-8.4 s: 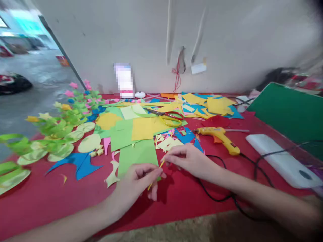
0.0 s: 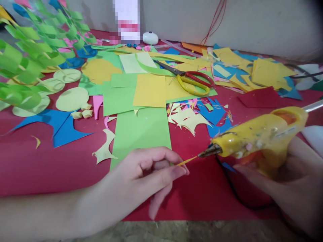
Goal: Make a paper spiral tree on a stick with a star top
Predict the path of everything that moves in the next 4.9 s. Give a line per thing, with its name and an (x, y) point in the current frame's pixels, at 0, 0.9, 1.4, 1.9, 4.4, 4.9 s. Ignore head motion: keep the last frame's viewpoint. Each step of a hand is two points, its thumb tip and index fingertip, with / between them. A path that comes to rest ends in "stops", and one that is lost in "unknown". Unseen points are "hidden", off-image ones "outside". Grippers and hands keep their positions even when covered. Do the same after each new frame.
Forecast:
thin yellow stick: (183, 163) (179, 158) (178, 164) (169, 153) (174, 153) (174, 153)
left hand: (183, 168)/(182, 181) (174, 160)/(172, 175) (174, 165)/(169, 184) (172, 153)/(168, 167) (172, 155)/(168, 170) (171, 155)/(169, 169)

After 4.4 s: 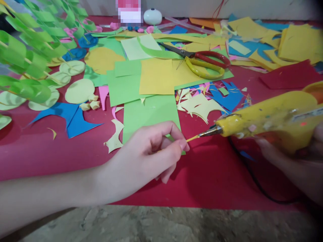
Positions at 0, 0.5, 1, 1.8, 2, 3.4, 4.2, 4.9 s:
thin yellow stick: (187, 141) (187, 140) (186, 139) (191, 141) (193, 144) (197, 157) (196, 150) (198, 152)
yellow hot glue gun: hidden hidden hidden hidden (302, 87) (308, 95) stops
pale yellow folded paper star: (93, 98) (93, 98) (93, 98) (93, 98) (93, 98) (171, 108) (230, 131) (235, 141)
left hand: (185, 143)/(182, 158) (183, 143)/(182, 157) (184, 141)/(181, 156) (195, 142)/(199, 157) (198, 144)/(201, 160) (196, 163)/(202, 172) (193, 154)/(202, 164) (195, 154)/(198, 164)

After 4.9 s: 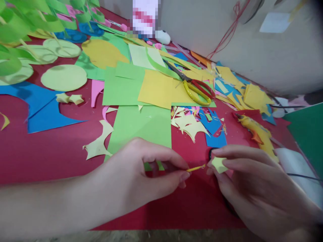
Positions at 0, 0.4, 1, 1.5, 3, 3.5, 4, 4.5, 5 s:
pale yellow folded paper star: (219, 165) (217, 149) (212, 153) (208, 158) (204, 166) (204, 167) (203, 168) (203, 165) (203, 165)
left hand: (186, 172)/(187, 183) (185, 172)/(190, 180) (183, 173)/(188, 176) (186, 173)/(188, 175) (185, 176)/(188, 179) (183, 175)/(185, 180) stops
right hand: (219, 170)/(218, 169) (218, 163)/(226, 154) (213, 159)/(217, 148) (208, 163)/(213, 153) (203, 173)/(208, 163) (203, 174)/(207, 164) (204, 175)/(207, 165) (205, 177)/(205, 153) (201, 172)/(195, 159)

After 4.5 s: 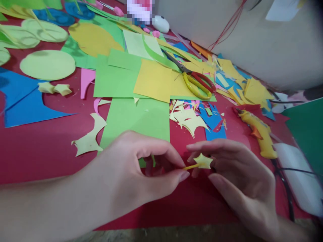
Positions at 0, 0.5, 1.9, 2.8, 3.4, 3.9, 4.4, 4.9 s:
left hand: (184, 170)/(184, 179) (182, 172)/(185, 180) (179, 175)/(180, 183) (179, 174)/(180, 185) (177, 175)/(180, 185) (177, 171)/(180, 183) (178, 172)/(181, 184) (177, 171)/(180, 181)
right hand: (205, 174)/(206, 148) (202, 168)/(196, 155) (194, 173)/(195, 163) (195, 169)/(196, 157) (195, 169)/(197, 161) (195, 170)/(197, 161) (195, 169)/(196, 160) (194, 173)/(197, 158)

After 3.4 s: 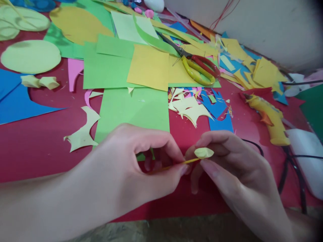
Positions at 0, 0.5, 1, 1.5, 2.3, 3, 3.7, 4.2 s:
thin yellow stick: (183, 163) (182, 163) (182, 163) (182, 162) (182, 155) stops
pale yellow folded paper star: (204, 153) (205, 153) (205, 154) (204, 152) (199, 144) (199, 148) stops
left hand: (178, 167)/(181, 177) (178, 163)/(180, 175) (179, 164)/(182, 176) (178, 163)/(180, 173) (180, 158)/(173, 170) (183, 155)/(176, 169) (183, 158)/(174, 171) (185, 156)/(175, 169)
right hand: (197, 160)/(199, 151) (197, 162)/(199, 151) (197, 160)/(199, 150) (197, 164)/(199, 148) (300, 99)/(293, 92) (257, 150)/(245, 152) (255, 158)/(241, 164) (245, 159)/(242, 161)

